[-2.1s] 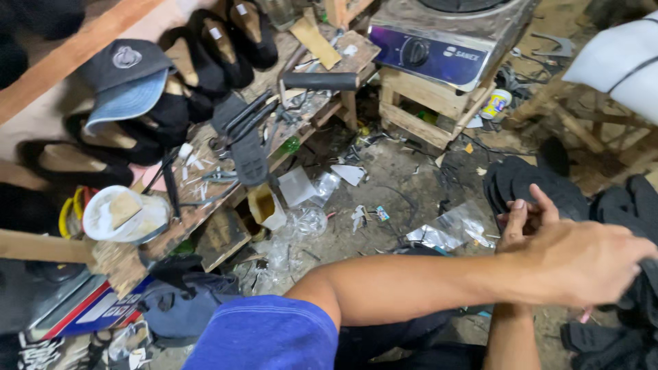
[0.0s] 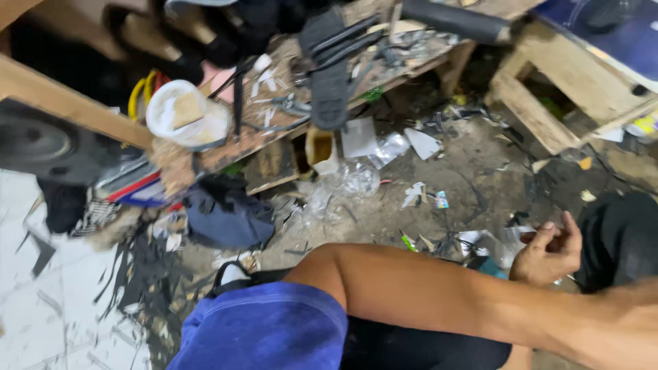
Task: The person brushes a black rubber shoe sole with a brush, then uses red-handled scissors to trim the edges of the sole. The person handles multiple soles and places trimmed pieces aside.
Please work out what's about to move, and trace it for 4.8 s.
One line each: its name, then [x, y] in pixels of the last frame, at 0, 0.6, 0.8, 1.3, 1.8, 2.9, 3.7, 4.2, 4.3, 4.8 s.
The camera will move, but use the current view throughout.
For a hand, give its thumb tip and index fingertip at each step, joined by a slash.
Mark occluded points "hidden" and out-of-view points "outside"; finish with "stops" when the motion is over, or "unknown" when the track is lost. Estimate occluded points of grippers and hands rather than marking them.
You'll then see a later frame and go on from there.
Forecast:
right hand: [549, 226]/[563, 215] [631, 342]/outside outside outside outside outside outside outside outside outside

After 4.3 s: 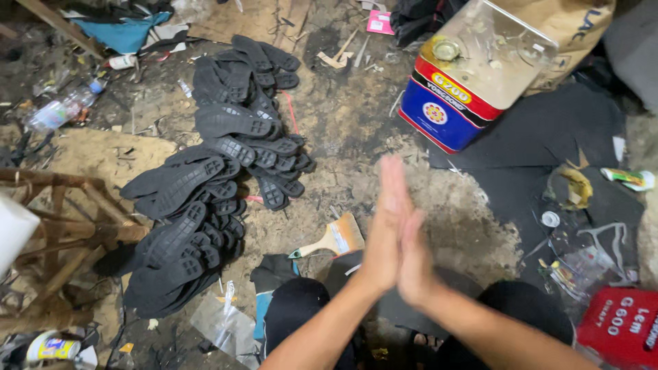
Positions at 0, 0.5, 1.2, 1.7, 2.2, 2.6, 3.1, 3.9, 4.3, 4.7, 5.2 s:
black rubber shoe sole: [234, 121] [234, 121] [232, 122] [307, 136] [379, 167] [356, 201] [346, 222] [359, 190] [356, 193] [362, 190] [346, 175]
wooden stool with white foam seat: [43, 242] [43, 242] [43, 242] [43, 242] [43, 242] [43, 242] [43, 242] [43, 242] [43, 242] outside outside
left hand: [392, 205]/[387, 157] [387, 211]/[390, 181] [253, 116]/[242, 123] [312, 140]/[300, 135] [334, 192]/[337, 178] [331, 233]/[322, 205] [325, 224]/[326, 204] [244, 208]/[242, 197] [52, 223]/outside outside outside
right hand: [424, 215]/[402, 165] [433, 151]/[427, 125] [390, 175]/[387, 146] [379, 174]/[382, 142] [382, 176]/[373, 166] [355, 209]/[344, 201] [368, 188]/[347, 190] [360, 202]/[365, 190] [354, 196]/[358, 187] [361, 192]/[365, 182] [341, 173]/[345, 162]

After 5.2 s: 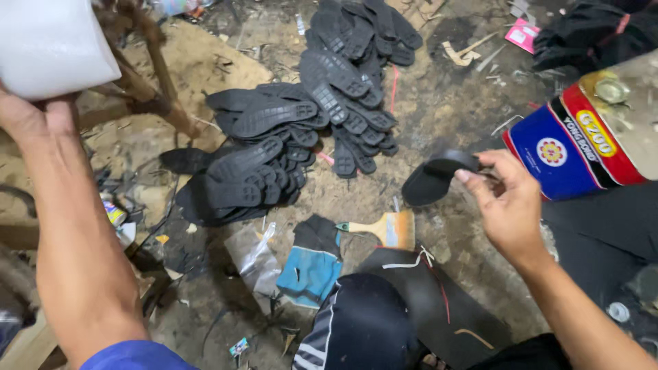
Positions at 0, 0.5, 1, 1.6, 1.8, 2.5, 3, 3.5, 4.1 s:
black rubber shoe sole: [438, 177] [434, 159] [443, 174] [447, 197] [439, 211] [344, 189] [291, 209] [307, 196] [286, 204]
wooden stool with white foam seat: [62, 46] [130, 278] [223, 336] outside outside [223, 358] [240, 352] [261, 293] [245, 318]
left hand: outside outside outside [205, 300]/[183, 272] [231, 273]/[214, 248] [223, 294]/[210, 266] [236, 285]/[230, 268] [242, 277]/[244, 257] [258, 256]/[257, 256]
right hand: [462, 175]/[471, 165] [460, 155]/[471, 148] [468, 171]/[480, 162] [465, 203]/[472, 189] [462, 213]/[463, 199] [353, 192]/[351, 179] [300, 215]/[293, 198] [309, 203]/[312, 188] [293, 207]/[298, 192]

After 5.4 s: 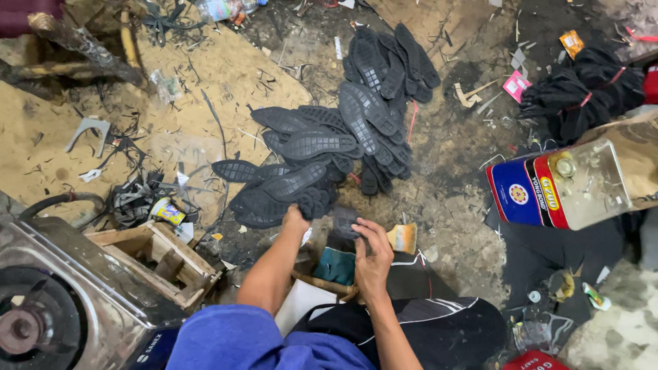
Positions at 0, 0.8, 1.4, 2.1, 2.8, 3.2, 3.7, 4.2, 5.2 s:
black rubber shoe sole: [347, 224] [396, 238] [466, 311] outside [508, 367] [527, 352] [486, 310] [439, 303] [436, 272]
red-handled scissors: hidden hidden outside outside outside outside outside [515, 335] [488, 348]
left hand: [297, 187]/[309, 191] [402, 231]/[408, 236] [464, 311]/[463, 319] outside [511, 364]/outside [529, 353]/[533, 354] [488, 312]/[494, 303] [426, 308]/[461, 310] [432, 279]/[454, 244]
right hand: [359, 239]/[356, 226] [429, 300]/[433, 291] outside outside outside outside [474, 349]/[489, 355] [460, 327]/[467, 326] [433, 349]/[481, 334]

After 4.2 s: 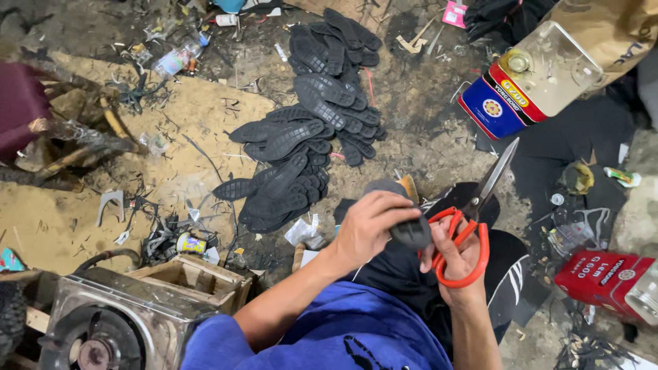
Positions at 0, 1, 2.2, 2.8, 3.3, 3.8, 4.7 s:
black rubber shoe sole: [399, 214] [370, 183] [360, 183] [359, 184] [351, 189] [302, 102] [312, 122]
red-handled scissors: [472, 214] [429, 223] [430, 218] [439, 219] [437, 215] [456, 200] [401, 220]
left hand: [393, 224]/[415, 210] [368, 188]/[376, 154] [346, 191]/[370, 156] [349, 195]/[372, 156] [343, 198]/[365, 158] [257, 106]/[237, 89] [344, 185]/[312, 113]
right hand: [434, 231]/[442, 229] [403, 252]/[441, 224] [414, 254]/[446, 218] [431, 251]/[461, 211] [442, 249]/[462, 205] [443, 220]/[449, 201] [386, 253]/[412, 219]

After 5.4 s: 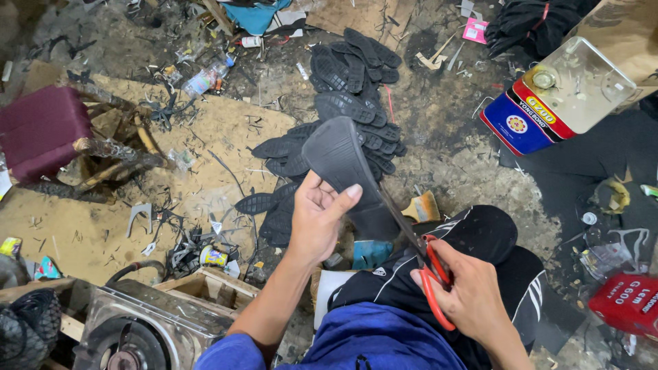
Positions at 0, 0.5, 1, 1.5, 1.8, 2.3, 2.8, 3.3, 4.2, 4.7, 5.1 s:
black rubber shoe sole: [347, 175] [353, 185] [351, 187] [352, 196] [349, 198] [348, 194] [348, 183] [428, 152] [352, 201] [353, 207] [352, 212]
red-handled scissors: [419, 253] [414, 255] [412, 254] [411, 247] [408, 245] [410, 241] [406, 236] [479, 210] [405, 242] stops
left hand: [357, 192]/[348, 159] [362, 205]/[349, 164] [357, 199]/[337, 156] [362, 212]/[340, 162] [363, 215]/[339, 161] [360, 216]/[344, 164] [345, 188]/[340, 158] [430, 162]/[424, 138] [353, 207]/[349, 170] [354, 211]/[355, 181] [353, 216]/[356, 190]
right hand: [414, 274]/[429, 245] [408, 272]/[421, 249] [407, 272]/[421, 249] [409, 268]/[420, 243] [403, 263]/[419, 239] [397, 259]/[420, 241] [398, 256]/[418, 242] [470, 234]/[485, 204] [392, 265]/[415, 236] stops

